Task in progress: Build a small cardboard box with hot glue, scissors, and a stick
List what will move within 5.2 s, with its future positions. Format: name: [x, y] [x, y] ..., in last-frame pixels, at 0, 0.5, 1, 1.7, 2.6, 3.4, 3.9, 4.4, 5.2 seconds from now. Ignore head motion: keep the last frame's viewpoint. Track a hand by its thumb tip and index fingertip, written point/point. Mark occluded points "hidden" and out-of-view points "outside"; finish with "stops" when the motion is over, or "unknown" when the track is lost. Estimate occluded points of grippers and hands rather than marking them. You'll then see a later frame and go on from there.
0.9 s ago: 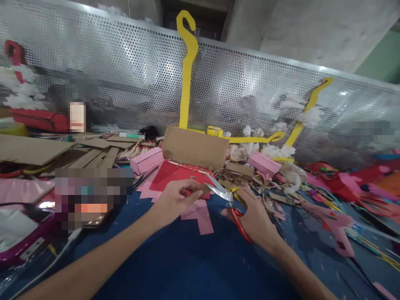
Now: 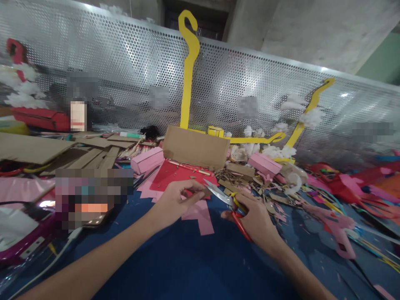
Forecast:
red and yellow handled scissors: [233, 203] [229, 201] [230, 205] [232, 192] hidden [218, 196] [218, 195] [218, 195] [230, 198]
small cardboard strip: [199, 190] [197, 189] [197, 190] [186, 170] [196, 170] [188, 188] [183, 192] stops
large rectangular cardboard sheet: [196, 148] [196, 148] [196, 148] [196, 148] [196, 148] [196, 148] [199, 142] [202, 138] [197, 163]
left hand: [204, 192]/[208, 195] [204, 191]/[207, 193] [205, 194]/[208, 197] [194, 173]/[198, 168] [201, 177]/[196, 185] [185, 188]/[189, 185] unknown
right hand: [222, 207]/[240, 213] [222, 210]/[231, 201] [221, 211]/[239, 215] [227, 202]/[235, 201] unknown

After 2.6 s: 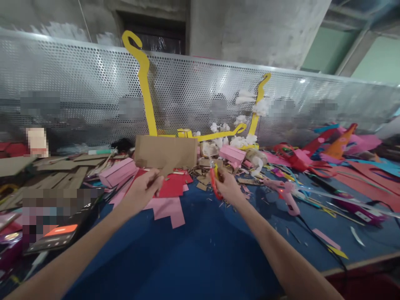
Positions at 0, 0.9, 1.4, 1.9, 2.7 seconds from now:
red and yellow handled scissors: hidden [189, 191] [189, 190] [189, 190] [200, 191]
small cardboard strip: [162, 172] [159, 191] [156, 195] stops
large rectangular cardboard sheet: [166, 152] [166, 152] [167, 147] [169, 142] [160, 165]
left hand: [163, 177]/[160, 186] [152, 191]/[157, 187] unknown

